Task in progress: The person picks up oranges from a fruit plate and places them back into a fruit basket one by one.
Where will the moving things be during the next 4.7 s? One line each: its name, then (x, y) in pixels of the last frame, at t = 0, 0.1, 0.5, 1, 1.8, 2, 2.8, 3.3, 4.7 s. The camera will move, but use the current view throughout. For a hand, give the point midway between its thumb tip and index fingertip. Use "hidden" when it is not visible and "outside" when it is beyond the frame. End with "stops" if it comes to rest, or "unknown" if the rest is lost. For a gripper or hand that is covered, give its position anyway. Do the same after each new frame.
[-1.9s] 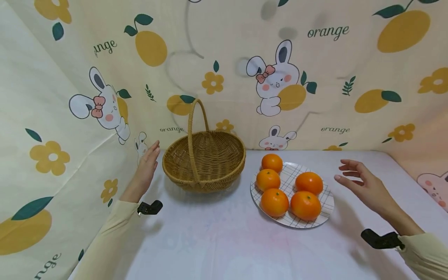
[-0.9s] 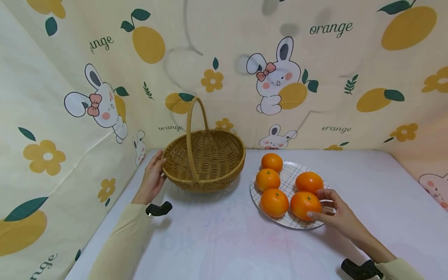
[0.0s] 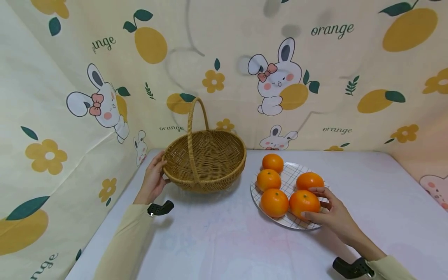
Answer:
orange: (305, 205) (304, 204) (304, 194) (288, 180) (252, 156) (245, 152) (208, 142) (193, 148) (199, 170)
left hand: (169, 156) (170, 156) (171, 158) (170, 159) (169, 164) stops
right hand: (309, 200) (310, 199) (309, 190) (294, 176) (258, 151) (250, 147) (213, 137) (198, 144) (200, 167)

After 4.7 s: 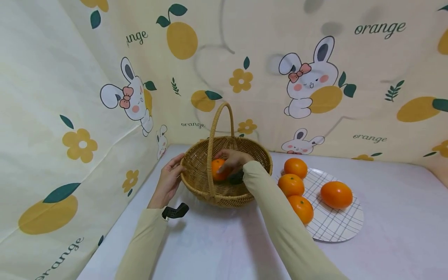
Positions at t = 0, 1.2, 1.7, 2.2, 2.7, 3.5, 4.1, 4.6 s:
orange: (301, 209) (301, 209) (301, 209) (301, 209) (302, 212) (308, 199) (291, 165) (246, 164)
right hand: (220, 166) (251, 133) (292, 149) (307, 183) (305, 202) (310, 193) (291, 160) (250, 160)

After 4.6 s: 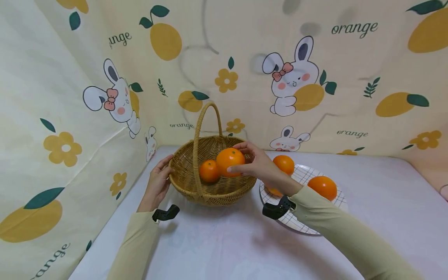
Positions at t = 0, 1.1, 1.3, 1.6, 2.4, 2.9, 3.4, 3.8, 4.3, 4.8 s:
orange: (230, 162) (212, 183) (213, 184) stops
orange: (274, 190) (274, 190) (274, 190) (274, 190) (274, 190) (274, 190) (274, 190) (274, 190) (283, 184) (281, 184)
right hand: (236, 158) (215, 180) (216, 182) (217, 183) (216, 170) (240, 147) (276, 150) (284, 170) (284, 178) (283, 178)

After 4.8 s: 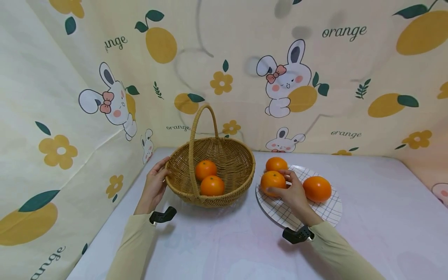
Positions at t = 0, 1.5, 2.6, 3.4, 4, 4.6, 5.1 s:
orange: (273, 184) (222, 157) (223, 166) (228, 173) stops
right hand: (278, 178) (226, 155) (227, 164) (232, 171) (232, 167) (238, 153) (268, 137)

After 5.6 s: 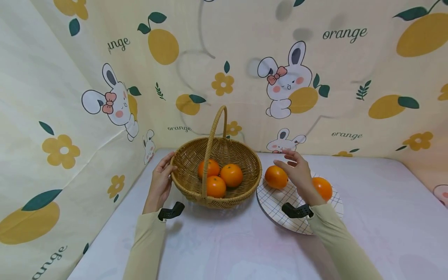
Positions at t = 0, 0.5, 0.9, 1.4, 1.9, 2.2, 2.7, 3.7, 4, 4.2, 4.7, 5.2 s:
orange: (276, 177) (276, 177) (277, 176) (271, 154) (237, 147) (216, 153) (193, 161) (188, 180) stops
right hand: (283, 155) (283, 169) (282, 169) (277, 149) (243, 143) (219, 151) (197, 158) (192, 177) (192, 176) (192, 175) (191, 166) (207, 150)

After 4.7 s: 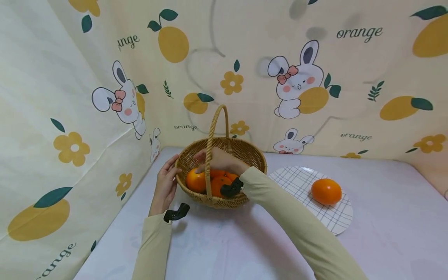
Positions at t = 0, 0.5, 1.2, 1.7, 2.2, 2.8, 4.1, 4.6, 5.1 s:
orange: (326, 191) (326, 191) (326, 191) (326, 191) (326, 191) (326, 192) (284, 151) (245, 142) (224, 143)
right hand: (199, 165) (216, 150) (265, 135) (310, 146) (334, 169) (330, 185) (289, 144) (249, 135) (228, 136)

